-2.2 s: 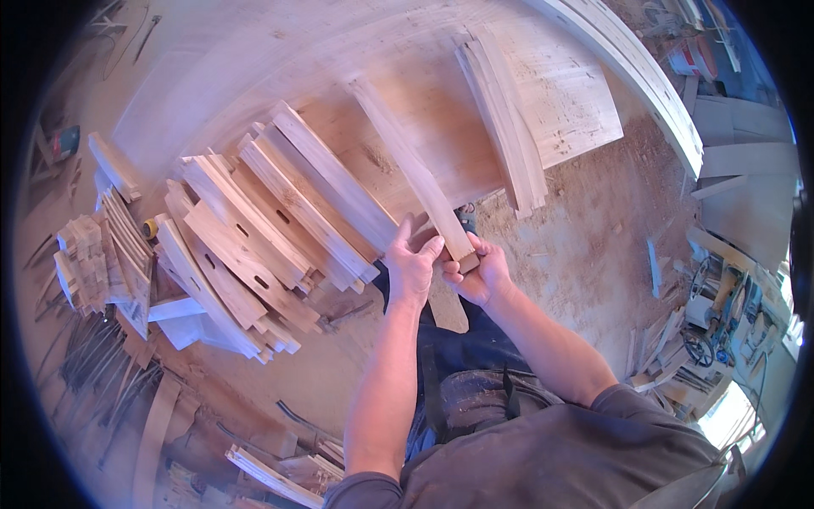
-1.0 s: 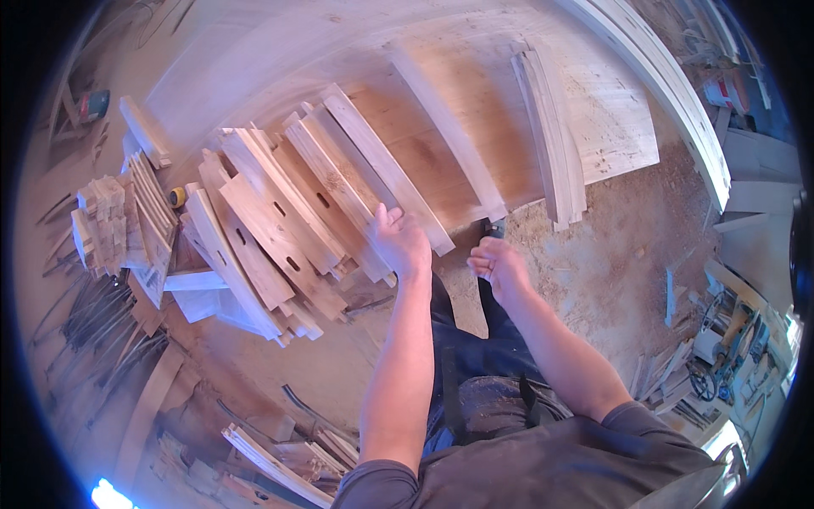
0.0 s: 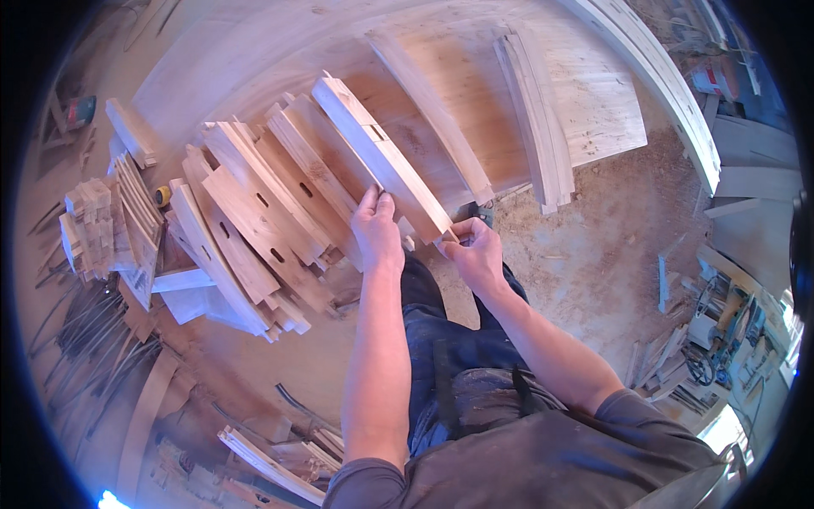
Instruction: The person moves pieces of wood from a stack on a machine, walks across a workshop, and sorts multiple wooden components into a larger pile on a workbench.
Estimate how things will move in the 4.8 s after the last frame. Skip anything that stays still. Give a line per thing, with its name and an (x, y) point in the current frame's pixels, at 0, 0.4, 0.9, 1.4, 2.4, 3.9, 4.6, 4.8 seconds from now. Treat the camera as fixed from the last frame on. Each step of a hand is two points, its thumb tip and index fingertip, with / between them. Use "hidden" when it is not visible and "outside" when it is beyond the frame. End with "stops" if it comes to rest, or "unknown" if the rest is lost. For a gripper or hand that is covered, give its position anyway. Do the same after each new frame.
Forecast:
curved wooden rail with slot and tenons: (435, 112) (435, 112) (435, 112) (435, 112) (435, 112) (435, 112) (438, 135) (435, 135)
curved wooden rail with slot and dark knot: (383, 158) (388, 144) (376, 125) (365, 142) (448, 248) (425, 183) (405, 142) (407, 142)
left hand: (384, 192)/(385, 178) (400, 192)/(382, 180) (430, 184)/(384, 168) (397, 196)/(383, 164) (395, 297)/(417, 251) (432, 213)/(420, 188) (422, 162)/(416, 149) (420, 165)/(416, 149)
right hand: (442, 241)/(454, 233) (446, 229)/(452, 224) (438, 224)/(438, 219) (438, 226)/(436, 216) (516, 239)/(494, 210) (491, 150)/(470, 125) (473, 210)/(460, 183) (471, 207)/(456, 182)

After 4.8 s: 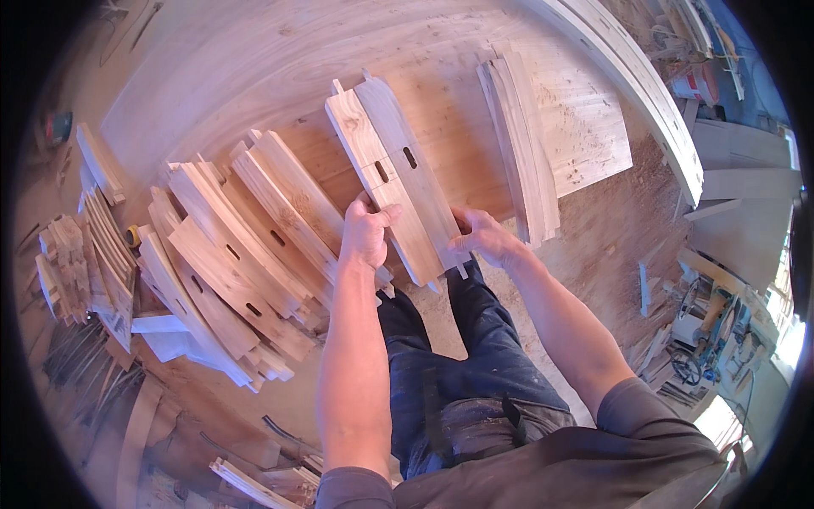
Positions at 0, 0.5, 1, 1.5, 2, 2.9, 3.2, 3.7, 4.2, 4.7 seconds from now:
curved wooden rail with slot and tenons: (412, 171) (420, 149) (412, 151) (415, 146) (421, 129) (434, 124) (443, 132) stops
curved wooden rail with slot and dark knot: (383, 185) (388, 171) (397, 159) (396, 148) (396, 148) (396, 148) (396, 148) (372, 147) stops
left hand: (397, 207)/(392, 187) (408, 191)/(397, 178) (390, 175)/(366, 160) (311, 211)/(270, 203) stops
right hand: (452, 249)/(435, 220) (451, 238)/(447, 204) (459, 222)/(454, 192) (444, 222)/(459, 192) (447, 201)/(464, 180) (473, 190)/(485, 165) (441, 225)/(448, 187) (401, 243)/(421, 196) (401, 242)/(425, 188) (397, 242)/(403, 206)

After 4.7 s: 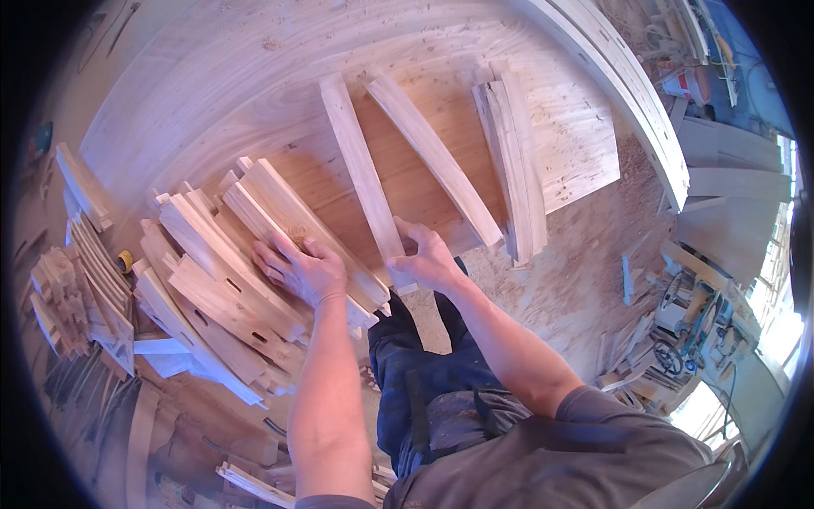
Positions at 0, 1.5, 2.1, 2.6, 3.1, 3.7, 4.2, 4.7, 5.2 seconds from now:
curved wooden rail with slot and dark knot: (365, 176) (517, 344) (449, 217) (443, 190) (453, 184) stops
thick curved wooden rail with slot: (320, 230) (320, 230) (320, 230) (320, 230) (338, 259) (364, 262) (359, 271) (416, 313) (402, 306)
left hand: (306, 241)/(271, 230) (486, 307)/(489, 281) (435, 282)/(432, 276) (380, 285)/(384, 275) (425, 342)/(409, 333) (352, 301)/(348, 287) (350, 280)/(350, 257) (418, 345)/(385, 334) (387, 324)/(376, 302)
right hand: (392, 263)/(396, 225) (603, 347)/(556, 307) (453, 295)/(460, 245) (473, 258)/(470, 236) (380, 323)/(369, 281) (410, 315)/(381, 295) (438, 321)/(412, 311) (463, 311)/(432, 322) (421, 357)/(420, 288)

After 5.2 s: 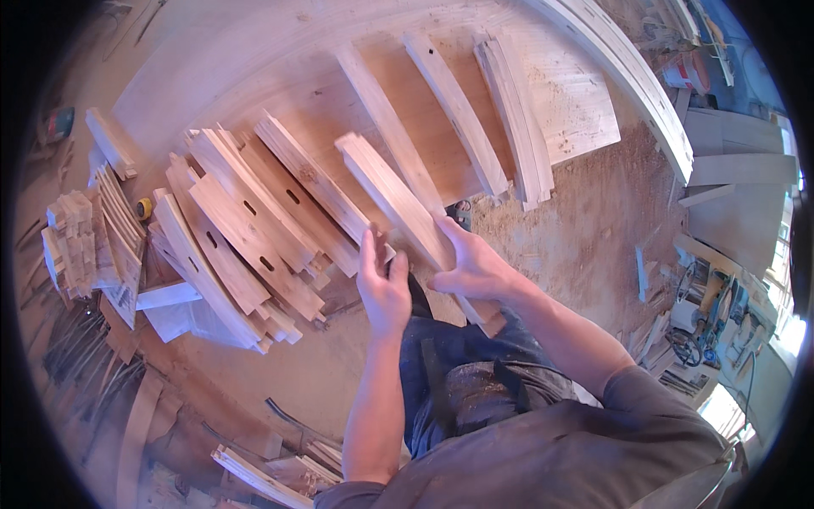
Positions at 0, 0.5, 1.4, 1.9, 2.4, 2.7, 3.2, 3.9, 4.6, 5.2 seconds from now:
curved wooden rail with slot and tenons: (392, 130) (392, 130) (392, 130) (392, 130) (392, 130) (392, 130) (386, 128) (340, 129) (307, 121) (332, 117)
thick curved wooden rail with slot: (413, 223) (383, 203) (362, 154) (363, 164) (357, 166) (366, 150) (446, 119) (400, 102) (361, 149) (400, 88)
left hand: (398, 247)/(388, 227) (380, 210)/(384, 186) (376, 169)/(363, 145) (345, 170)/(370, 155) (347, 173)/(361, 165) (365, 178)/(374, 168) (420, 179)/(398, 173) (370, 176)/(366, 165) (341, 187)/(331, 166) (361, 167)/(338, 154)
right hand: (432, 281)/(432, 213) (422, 290)/(432, 222) (457, 255)/(457, 236) (414, 251)/(413, 229) (396, 258)/(409, 218) (398, 228)/(411, 183) (466, 208)/(483, 165) (436, 177)/(442, 138) (417, 215)/(415, 183) (430, 161)/(443, 130)

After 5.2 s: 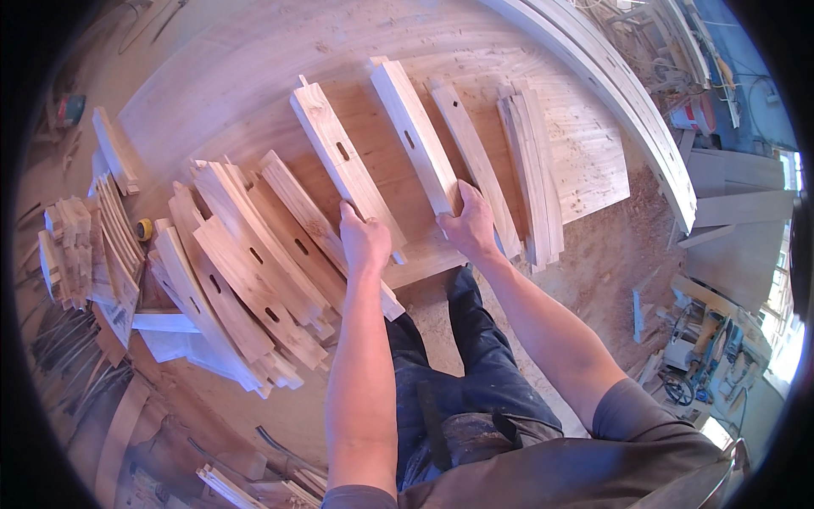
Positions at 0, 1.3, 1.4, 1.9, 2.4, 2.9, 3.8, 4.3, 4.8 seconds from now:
curved wooden rail with slot and tenons: (346, 165) (360, 206) (362, 232) (382, 371) (390, 217) (382, 184) (385, 202) (381, 203) (379, 200)
thick curved wooden rail with slot: (417, 137) (417, 137) (415, 144) (421, 154) stops
left hand: (372, 219)/(348, 201) (374, 259)/(363, 230) (366, 295)/(357, 262) (322, 386)/(331, 362) (245, 241)/(210, 221) (219, 255)/(187, 245) (228, 264)/(208, 252) stops
right hand: (442, 217)/(457, 185) (445, 217)/(462, 180) (447, 224)/(461, 180) (493, 307)/(454, 263) (430, 289)/(446, 264) (410, 254)/(429, 234) (423, 242)/(400, 233) (410, 253)/(402, 232) (413, 274)/(416, 248)

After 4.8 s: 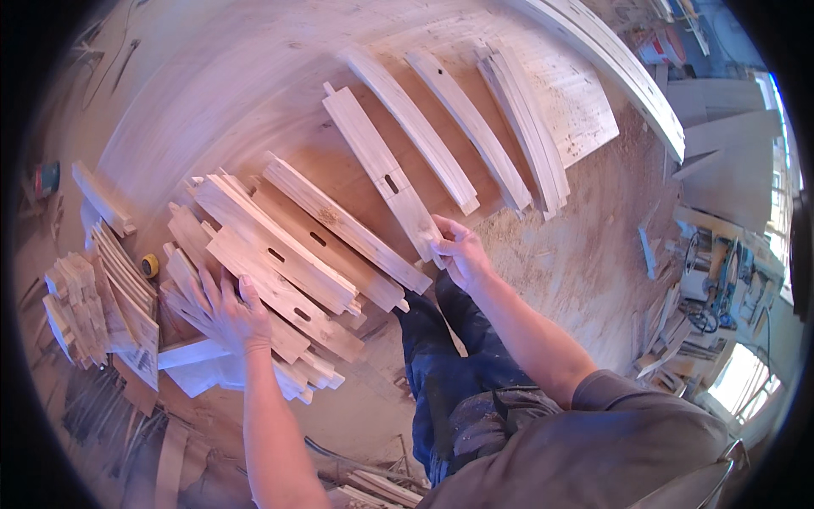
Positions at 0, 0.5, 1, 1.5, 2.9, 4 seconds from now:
curved wooden rail with slot and tenons: (385, 176) (420, 188) (445, 87) (383, 132) (384, 146) (385, 149)
right hand: (431, 244)/(428, 219) (493, 248)/(511, 210) (385, 126)/(402, 96) (395, 166)/(407, 134) (434, 223)/(420, 208) (440, 219)/(422, 217)

